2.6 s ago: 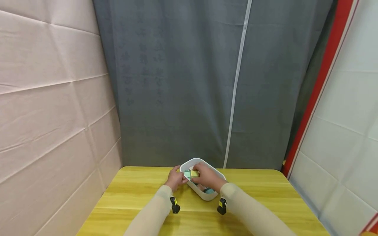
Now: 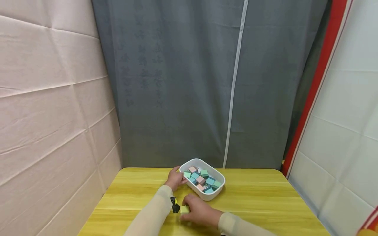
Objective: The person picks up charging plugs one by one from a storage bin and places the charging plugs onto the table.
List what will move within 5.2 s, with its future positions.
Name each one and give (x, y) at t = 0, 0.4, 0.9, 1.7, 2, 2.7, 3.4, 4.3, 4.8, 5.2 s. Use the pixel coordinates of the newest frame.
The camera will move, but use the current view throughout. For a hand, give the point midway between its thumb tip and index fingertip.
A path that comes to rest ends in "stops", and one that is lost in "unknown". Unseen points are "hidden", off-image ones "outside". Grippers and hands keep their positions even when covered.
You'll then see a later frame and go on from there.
yellow charging plug: (185, 210) (182, 210) (178, 211) (176, 212) (176, 213) (176, 216) stops
right hand: (181, 216) (177, 216) (171, 217) (170, 217) (170, 217) (183, 212) (195, 185) (191, 184) (191, 183) (192, 187)

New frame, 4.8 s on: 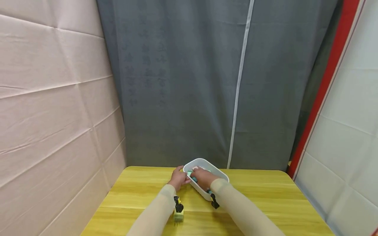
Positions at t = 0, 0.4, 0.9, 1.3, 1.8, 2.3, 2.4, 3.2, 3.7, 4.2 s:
blue charging plug: (195, 179) hidden hidden hidden (196, 177) (198, 177) (199, 177) (198, 185) (195, 191) (191, 200)
right hand: (194, 183) (196, 187) (195, 186) (196, 187) (194, 182) (196, 183) (196, 183) (195, 190) (190, 196) (186, 206)

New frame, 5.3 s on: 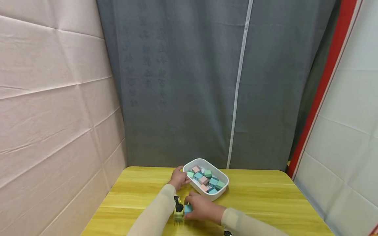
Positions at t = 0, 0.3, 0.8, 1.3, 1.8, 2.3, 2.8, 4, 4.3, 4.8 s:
right hand: (184, 215) (183, 216) (183, 217) (183, 219) (183, 219) (183, 217) (192, 197) (199, 189) stops

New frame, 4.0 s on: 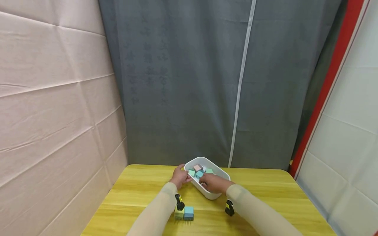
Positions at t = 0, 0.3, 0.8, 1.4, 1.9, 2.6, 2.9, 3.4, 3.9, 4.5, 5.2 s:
pink charging plug: (204, 185) (204, 185) (204, 185) (203, 184) (206, 180) (205, 183) (204, 187) (202, 192) (200, 197) (198, 201) (196, 207)
right hand: (201, 188) (200, 188) (201, 188) (201, 187) (203, 182) (202, 187) (200, 191) (198, 197) (196, 202) (194, 205) (193, 212)

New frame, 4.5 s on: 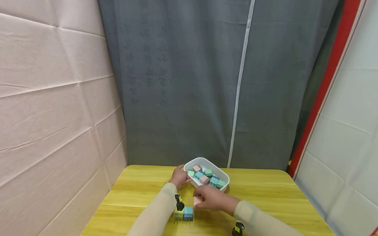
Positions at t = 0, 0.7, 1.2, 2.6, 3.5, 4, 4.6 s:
pink charging plug: (197, 201) (195, 207) (196, 209) (196, 212) stops
right hand: (193, 205) (192, 212) (192, 214) (192, 217) (202, 186) stops

